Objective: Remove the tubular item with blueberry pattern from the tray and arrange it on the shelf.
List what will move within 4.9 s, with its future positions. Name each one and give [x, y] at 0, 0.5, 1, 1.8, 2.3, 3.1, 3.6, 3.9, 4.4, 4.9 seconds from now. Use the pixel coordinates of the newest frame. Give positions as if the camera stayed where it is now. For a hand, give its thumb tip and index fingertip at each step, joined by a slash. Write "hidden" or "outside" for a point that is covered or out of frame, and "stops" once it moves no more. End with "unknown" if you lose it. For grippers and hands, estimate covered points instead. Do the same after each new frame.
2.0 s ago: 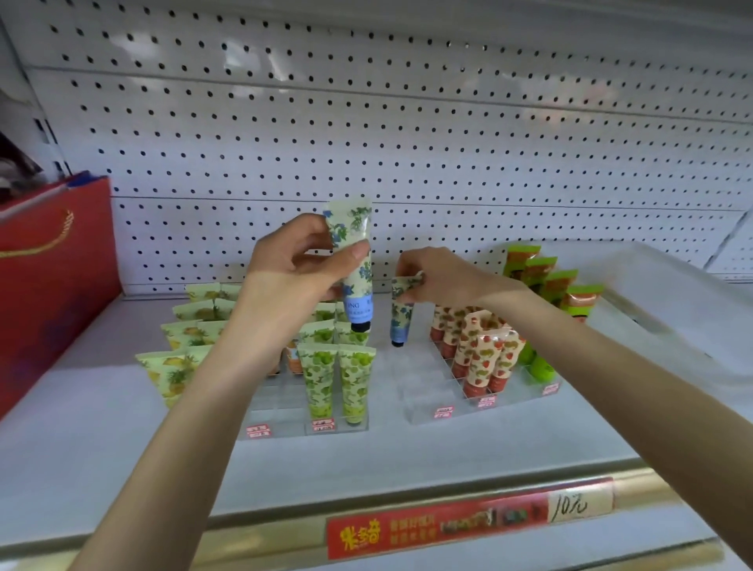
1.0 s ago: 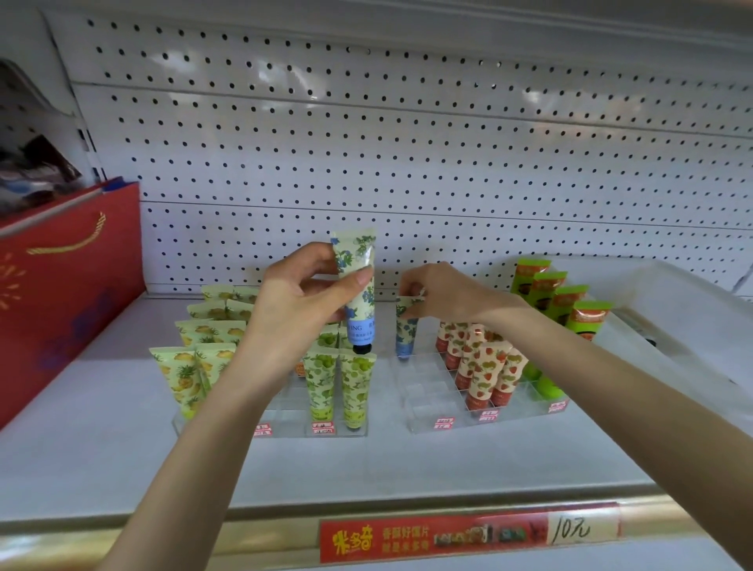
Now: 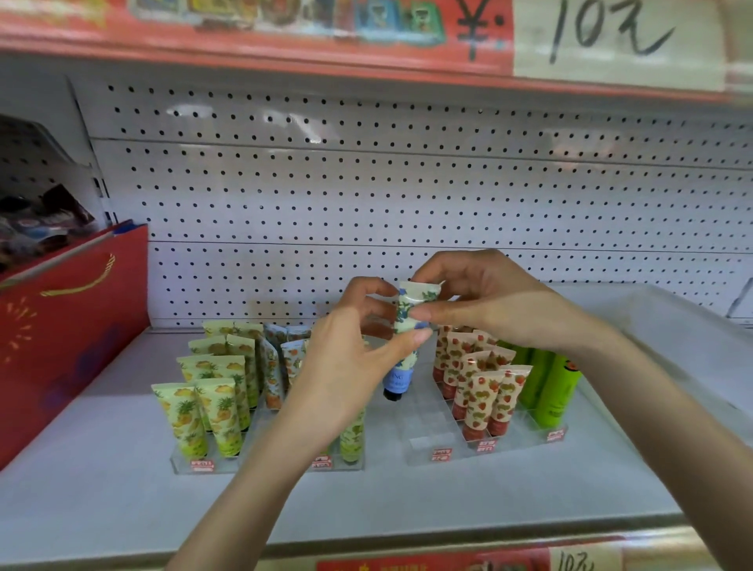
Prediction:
blueberry-pattern tube: [407, 339] [440, 314] [426, 342] [425, 353] [425, 344] stops
left hand: [429, 327]/[404, 298] [473, 425]/[458, 347] [463, 469]/[450, 430] [474, 426]/[446, 436] [452, 446]/[420, 396] [447, 391]/[432, 319] [724, 429]/[628, 369] outside/[730, 345] [718, 372]/[680, 326] [682, 356]/[638, 321]
right hand: [410, 316]/[410, 301] [439, 295]/[439, 284] [421, 327]/[420, 318] [420, 339]/[418, 327] [427, 307]/[429, 308] [530, 431]/[532, 352] outside outside [748, 367]/[721, 331] [670, 345]/[641, 316]

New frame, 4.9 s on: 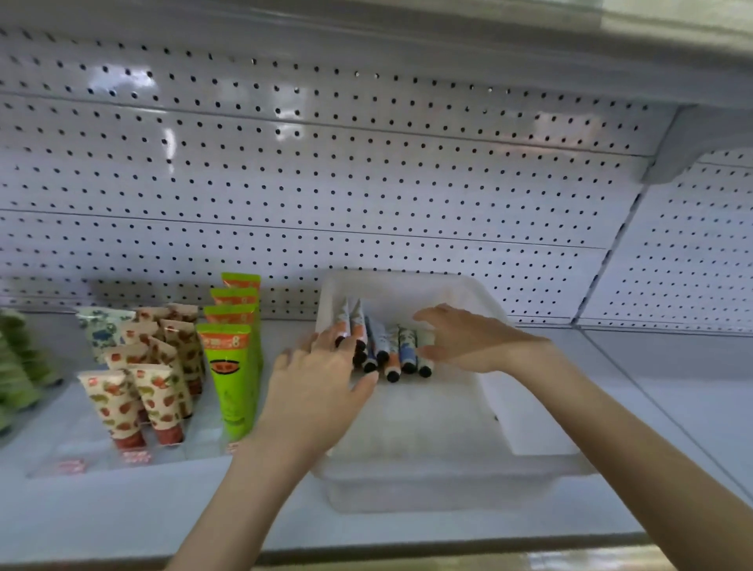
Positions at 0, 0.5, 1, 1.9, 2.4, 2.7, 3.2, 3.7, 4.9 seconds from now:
blueberry-pattern tube: [407, 351] [407, 351] [413, 364] [405, 322] [401, 312] [397, 309] [385, 304] [359, 293] [83, 384]
blueberry-pattern tube: [425, 356] [425, 356] [425, 356] [425, 356] [425, 356] [425, 356] [439, 359] [438, 314] [241, 377]
left hand: [378, 360]/[360, 317] [375, 335]/[361, 316] [381, 338]/[368, 318] [389, 321]/[374, 307] [411, 324]/[398, 320] [407, 316]/[404, 312] [394, 315]/[394, 308] [372, 300]/[370, 281] [106, 405]/[121, 370]
right hand: [414, 346]/[409, 312] [416, 334]/[419, 317] [402, 366]/[408, 322] [406, 294]/[406, 288] [423, 256]/[409, 268] [425, 333]/[422, 323] [439, 366]/[431, 345] [430, 301]/[433, 300] [286, 318]/[287, 312]

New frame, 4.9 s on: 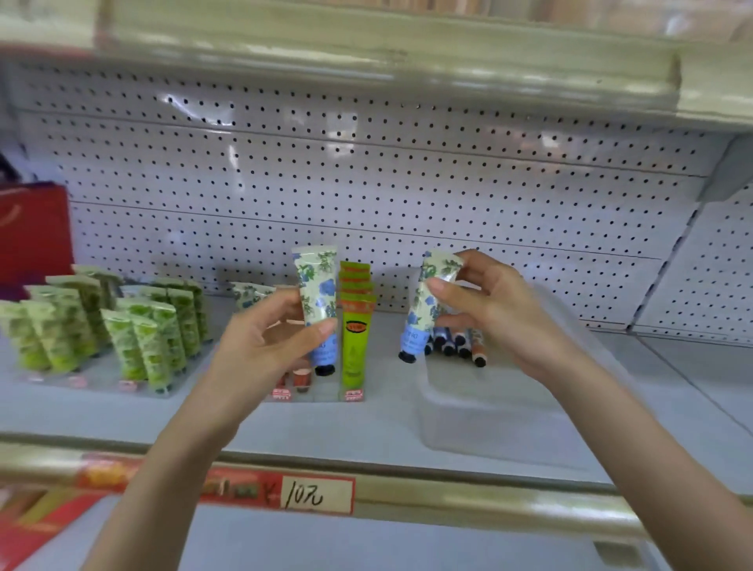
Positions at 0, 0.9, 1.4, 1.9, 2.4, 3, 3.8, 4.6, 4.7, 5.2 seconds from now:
blueberry-pattern tube: [320, 310] [70, 310] [91, 307] [113, 302] [141, 303] [220, 291] [253, 323] stops
blueberry-pattern tube: [427, 306] [192, 298] [221, 320] [228, 326] [234, 322] stops
left hand: [331, 324]/[336, 305] [68, 323]/[84, 303] [79, 317]/[111, 304] [107, 313]/[131, 296] [138, 315]/[146, 290] [150, 326]/[186, 295] [151, 396]/[207, 342] [192, 371]/[224, 319] [204, 354]/[235, 303] [357, 345]/[374, 285]
right hand: [430, 282]/[430, 278] [198, 282]/[210, 268] [217, 303]/[229, 283] [226, 309]/[228, 295] [157, 226]/[160, 254] [217, 272]/[218, 262] [246, 307]/[250, 298] [255, 259]/[267, 257] [278, 256]/[292, 247] [452, 323]/[468, 300]

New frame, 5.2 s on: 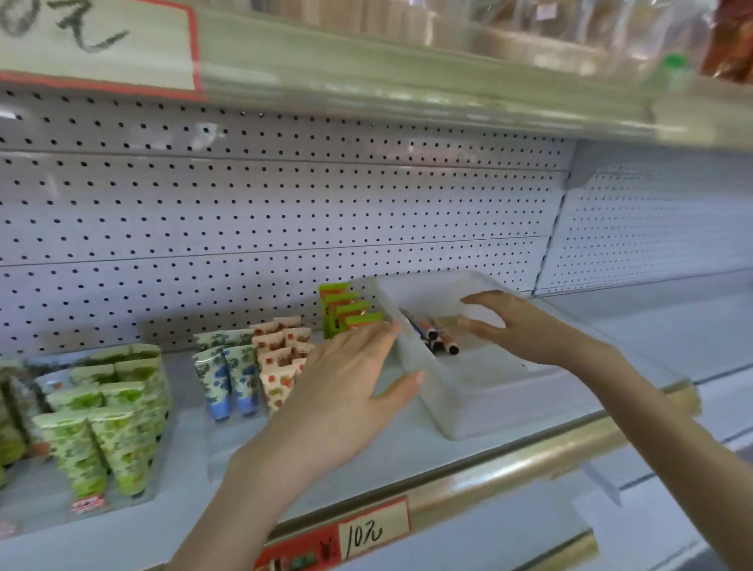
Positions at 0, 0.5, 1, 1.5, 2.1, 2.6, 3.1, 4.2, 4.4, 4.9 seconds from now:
orange-pattern light blue tube: hidden hidden hidden [434, 320] [442, 266] [435, 273] [439, 278] [321, 283] [161, 304] outside
orange-pattern light blue tube: [445, 337] [445, 337] [445, 337] [445, 337] [445, 337] [445, 337] [450, 336] [398, 276] [309, 289] [67, 342]
left hand: [429, 363]/[409, 302] [488, 323]/[459, 291] [474, 314]/[453, 303] [458, 301]/[441, 285] [440, 264]/[435, 273] [439, 265]/[439, 261] [441, 269]/[445, 264] [320, 266]/[332, 257] [157, 282]/[151, 263] outside
right hand: [460, 321]/[457, 297] [469, 319]/[457, 299] [427, 326]/[429, 324] [438, 329]/[445, 331] [452, 287]/[452, 270] [456, 268]/[452, 273] [451, 328]/[450, 316] [383, 259]/[376, 261] [293, 273]/[297, 268] [52, 308]/[97, 296]

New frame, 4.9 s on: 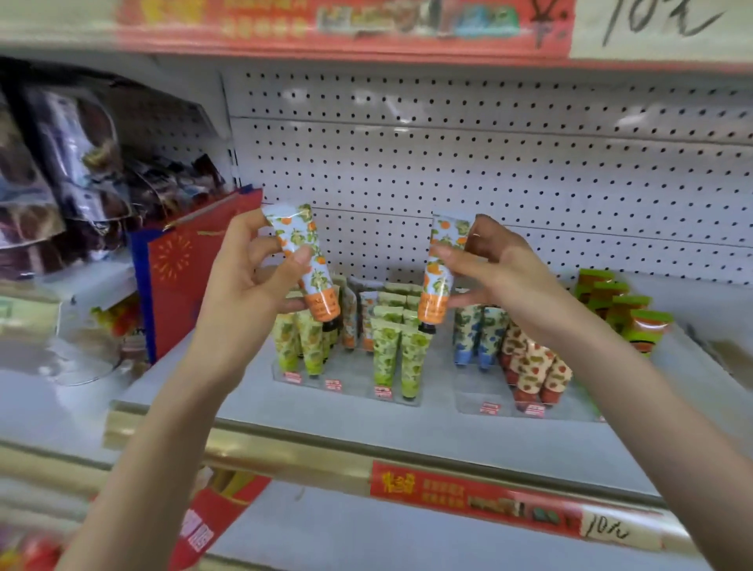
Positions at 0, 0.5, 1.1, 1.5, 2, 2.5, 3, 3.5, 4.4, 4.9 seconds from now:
orange-pattern light blue tube: [306, 267] [262, 270] [231, 261] [249, 256] [256, 258] [261, 262] [304, 274] [334, 283] [358, 331] [357, 332]
orange-pattern light blue tube: [441, 273] [354, 266] [331, 306] [334, 319] [333, 326] [336, 328] stops
left hand: [309, 244]/[295, 217] [264, 254]/[252, 229] [236, 248]/[231, 223] [254, 242]/[244, 218] [260, 242]/[251, 218] [268, 249]/[259, 228] [313, 263]/[309, 241] [342, 277]/[337, 260] [311, 399]/[307, 391] [301, 393]/[302, 387]
right hand: [436, 246]/[443, 242] [349, 257]/[353, 241] [329, 289]/[339, 276] [331, 303]/[337, 290] [329, 311]/[334, 301] [332, 309]/[337, 296] [318, 211]/[319, 229] [335, 265]/[340, 255] [351, 315]/[356, 301] [350, 304]/[360, 298]

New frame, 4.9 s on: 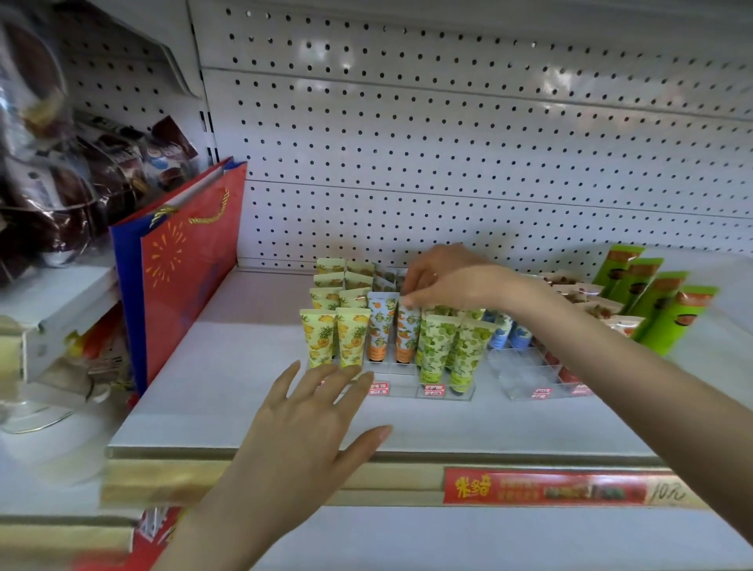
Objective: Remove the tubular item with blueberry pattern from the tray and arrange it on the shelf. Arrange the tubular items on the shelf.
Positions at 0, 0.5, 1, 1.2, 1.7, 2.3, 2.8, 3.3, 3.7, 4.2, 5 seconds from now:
orange-pattern light blue tube: hidden hidden hidden [719, 319] [719, 319] [707, 317] [746, 266] outside outside [749, 238] outside
orange-pattern light blue tube: hidden hidden hidden hidden hidden hidden hidden [710, 297] [710, 297] [685, 299] outside
left hand: [382, 412]/[357, 399] [470, 298]/[450, 240] [668, 301]/[615, 248] outside/[682, 266] outside/[733, 229] outside/[723, 265] outside/[736, 240] outside outside [744, 220]/[734, 214] outside
right hand: [398, 298]/[403, 291] [542, 278]/[545, 245] outside outside outside [707, 317]/[699, 305] [742, 281]/[738, 285] outside [696, 281]/[674, 276] [660, 307]/[658, 312] outside

